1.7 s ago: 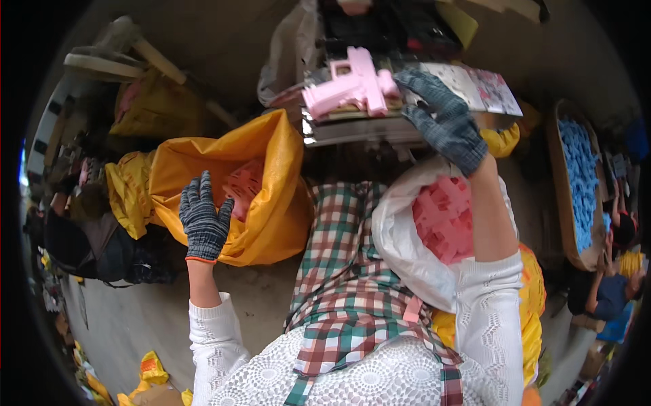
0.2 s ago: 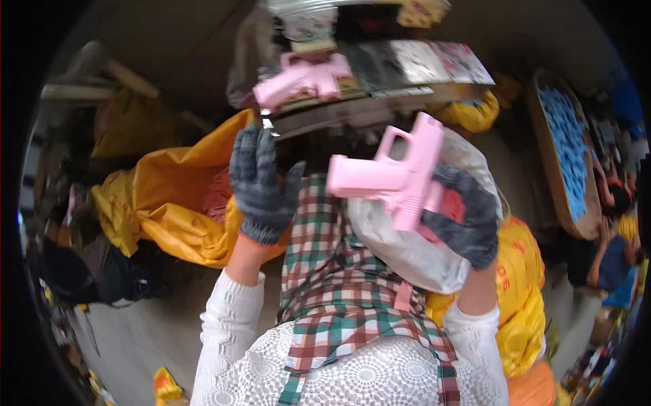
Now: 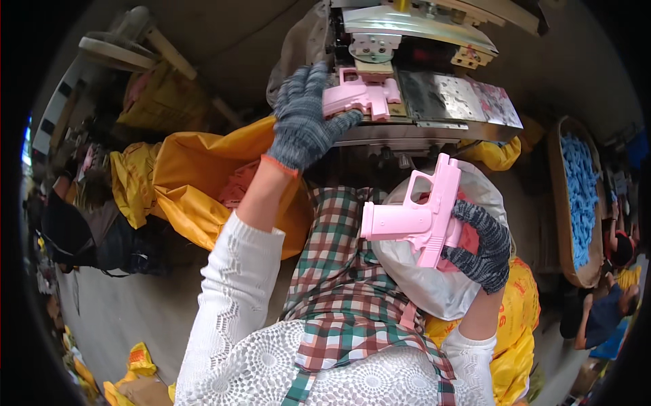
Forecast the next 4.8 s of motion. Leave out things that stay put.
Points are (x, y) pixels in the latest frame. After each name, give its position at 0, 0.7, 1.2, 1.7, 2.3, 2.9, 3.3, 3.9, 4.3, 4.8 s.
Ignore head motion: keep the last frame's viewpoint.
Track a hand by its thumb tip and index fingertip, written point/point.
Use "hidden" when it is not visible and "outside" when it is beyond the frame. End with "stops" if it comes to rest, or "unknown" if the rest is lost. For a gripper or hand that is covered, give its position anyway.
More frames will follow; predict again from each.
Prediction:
pink toy pistol: (362, 95) (238, 169) hidden hidden hidden hidden hidden hidden hidden hidden
pink toy pistol: (421, 216) (372, 91) (364, 89) (364, 89) (364, 89) (375, 89) (273, 128) hidden hidden hidden
pink toy pistol: hidden hidden hidden (440, 238) (405, 208) (419, 183) (380, 104) (380, 96) stops
pink toy pistol: hidden hidden hidden hidden hidden hidden hidden hidden (472, 224) (367, 237)
left hand: (351, 115)/(326, 71) (234, 188)/(211, 154) (296, 205)/(298, 174) (343, 236)/(353, 200) (367, 199)/(380, 194) (358, 95)/(345, 63) (271, 167)/(249, 133) (302, 205)/(302, 179) (358, 247)/(366, 225) (354, 227)/(360, 217)
right hand: (444, 252)/(461, 209) (407, 104)/(399, 79) (467, 230)/(476, 215) (447, 245)/(445, 238) (424, 243)/(428, 220) (439, 225)/(455, 186) (414, 133)/(413, 98) (443, 241)/(451, 230) (475, 239)/(479, 228) (393, 267)/(392, 242)

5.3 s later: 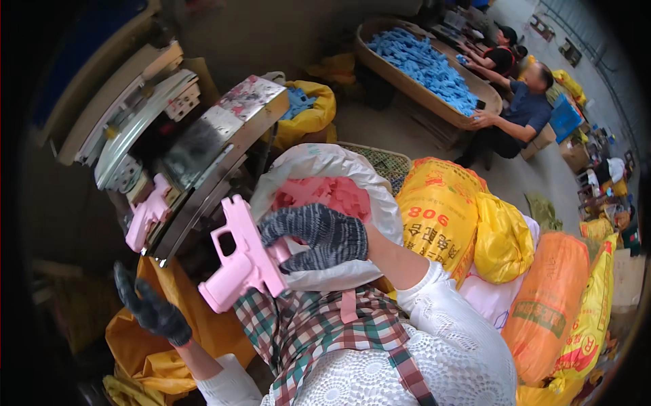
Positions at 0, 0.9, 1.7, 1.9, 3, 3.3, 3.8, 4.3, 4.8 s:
pink toy pistol: (148, 211) (138, 318) hidden hidden hidden hidden hidden hidden hidden
pink toy pistol: (244, 259) (145, 213) (142, 214) (142, 214) (142, 214) (157, 200) (136, 295) hidden hidden
pink toy pistol: hidden hidden hidden hidden (243, 243) (241, 244) (148, 217) (145, 213) (145, 213)
left hand: (140, 280)/(123, 266) (161, 338)/(130, 334) (259, 307)/(252, 284) (260, 289)/(254, 264) (155, 262)/(125, 256) (162, 225)/(130, 209) (158, 314)/(130, 313) (183, 306)/(171, 296) (245, 304)/(237, 285)
right hand: (288, 268)/(269, 241) (183, 190)/(160, 179) (299, 184)/(302, 172) (308, 203)/(309, 191) (293, 254)/(275, 213) (296, 252)/(277, 208) (186, 200)/(161, 189) (311, 203)/(300, 196) (327, 204)/(327, 199)

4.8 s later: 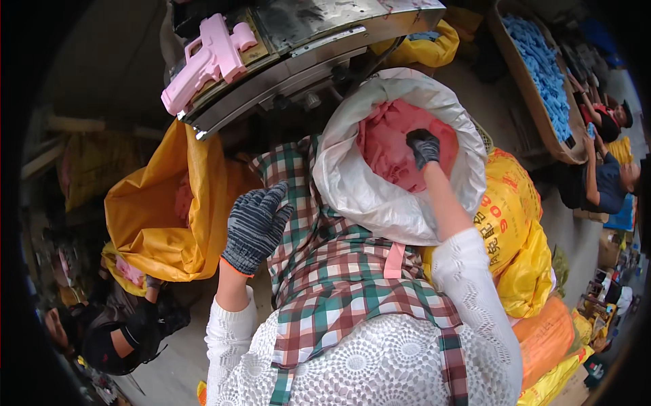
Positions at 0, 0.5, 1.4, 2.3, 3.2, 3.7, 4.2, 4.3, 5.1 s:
pink toy pistol: hidden (324, 180) (314, 91) (216, 59) (216, 59) (231, 56) (161, 153) (154, 174) hidden
pink toy pistol: hidden hidden hidden hidden (354, 157) (368, 105) (186, 68) (196, 67) (207, 59)
left hand: (284, 211)/(284, 187) (296, 199)/(301, 192) (215, 95)/(186, 69) (290, 215)/(289, 188) (320, 178)/(325, 143) (215, 82)/(161, 59) (169, 189)/(136, 181) (167, 198)/(132, 189) (302, 206)/(303, 179)
right hand: (405, 139)/(406, 135) (369, 213)/(356, 192) (369, 120)/(363, 69) (420, 167)/(432, 144) (402, 193)/(400, 145) (417, 145)/(427, 96) (262, 56)/(239, 38) (263, 53)/(240, 37) (392, 156)/(398, 154)

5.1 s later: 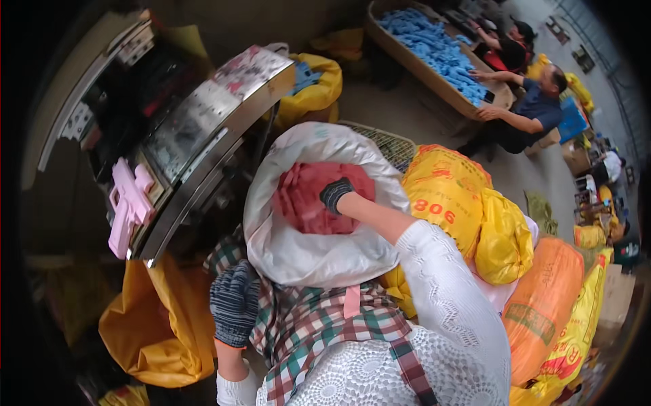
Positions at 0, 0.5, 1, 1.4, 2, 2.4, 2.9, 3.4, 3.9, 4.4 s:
pink toy pistol: (129, 203) (129, 203) (129, 203) (133, 194) (138, 310) hidden hidden hidden hidden hidden
pink toy pistol: hidden (261, 241) (240, 254) (227, 235) (133, 198) (134, 197) (134, 197) (134, 197) (134, 197) (131, 251)
pink toy pistol: hidden hidden hidden hidden hidden hidden (340, 206) (228, 286) (248, 229) (158, 196)
left hand: (253, 285)/(244, 263) (238, 258)/(238, 247) (183, 271)/(180, 249) (148, 206)/(112, 190) (155, 312)/(126, 308) (218, 300)/(205, 278) (271, 299)/(263, 276) (225, 288)/(225, 277) (144, 247)/(120, 239) (150, 279)/(120, 267)
right hand: (324, 205)/(330, 200) (289, 248)/(273, 224) (283, 262)/(265, 246) (289, 242)/(264, 200) (172, 164)/(148, 151) (327, 180)/(316, 161) (347, 204)/(344, 192) (253, 302)/(235, 287) (289, 244)/(270, 218) (197, 201)/(166, 174)

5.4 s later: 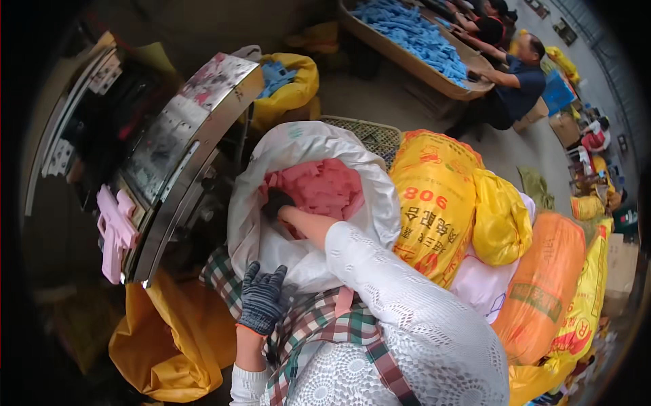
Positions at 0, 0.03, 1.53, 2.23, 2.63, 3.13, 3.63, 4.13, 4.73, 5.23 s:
pink toy pistol: (117, 229) (117, 229) (123, 215) (134, 332) hidden hidden hidden hidden hidden hidden
pink toy pistol: hidden hidden (232, 278) (117, 231) (111, 237) (111, 237) (111, 237) (111, 237) (122, 234) hidden
pink toy pistol: hidden hidden hidden hidden hidden hidden hidden (230, 262) (156, 228) (118, 222)
left hand: (294, 288)/(285, 268) (290, 291)/(281, 270) (122, 252)/(95, 247) (141, 340)/(113, 343) (187, 320)/(175, 308) (227, 312)/(217, 296) (236, 309)/(222, 290) (236, 283)/(206, 261) (141, 269)/(110, 255) (172, 336)/(151, 325)
right hand: (263, 203)/(270, 180) (267, 202)/(273, 182) (284, 270)/(266, 246) (146, 197)/(121, 194) (265, 202)/(267, 202) (287, 199)/(283, 191) (298, 174)/(294, 167) (263, 271)/(239, 258) (204, 218)/(168, 191) (189, 191)/(173, 181)

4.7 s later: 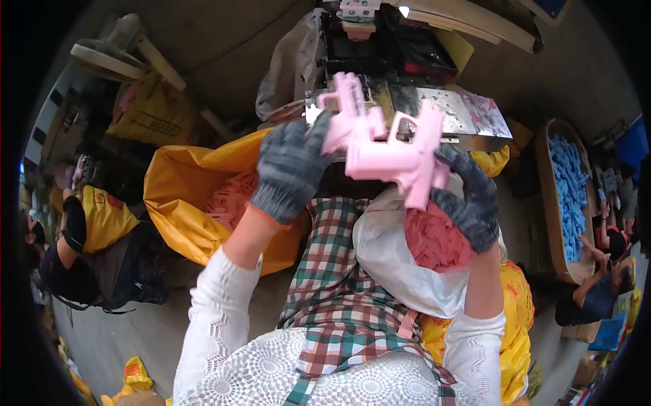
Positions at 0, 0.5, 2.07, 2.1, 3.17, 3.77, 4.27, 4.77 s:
pink toy pistol: (405, 157) (347, 106) (353, 109) (354, 107) hidden hidden hidden hidden
pink toy pistol: hidden hidden (405, 241) (402, 238) (359, 112) (359, 112) (359, 112) (363, 108)
pink toy pistol: hidden hidden hidden hidden hidden (452, 237) (389, 251) (433, 194)
left hand: (320, 152)/(314, 113) (254, 213)/(248, 186) (319, 117)/(307, 91) (328, 116)/(317, 89) (319, 236)/(327, 210) (366, 266)/(377, 237) (369, 249)/(380, 242) (344, 125)/(332, 92)
right hand: (433, 192)/(440, 153) (427, 161)/(421, 141) (421, 269)/(432, 242) (420, 267)/(431, 239) (422, 224)/(424, 217) (460, 240)/(463, 228) (417, 273)/(414, 255) (451, 234)/(463, 200)

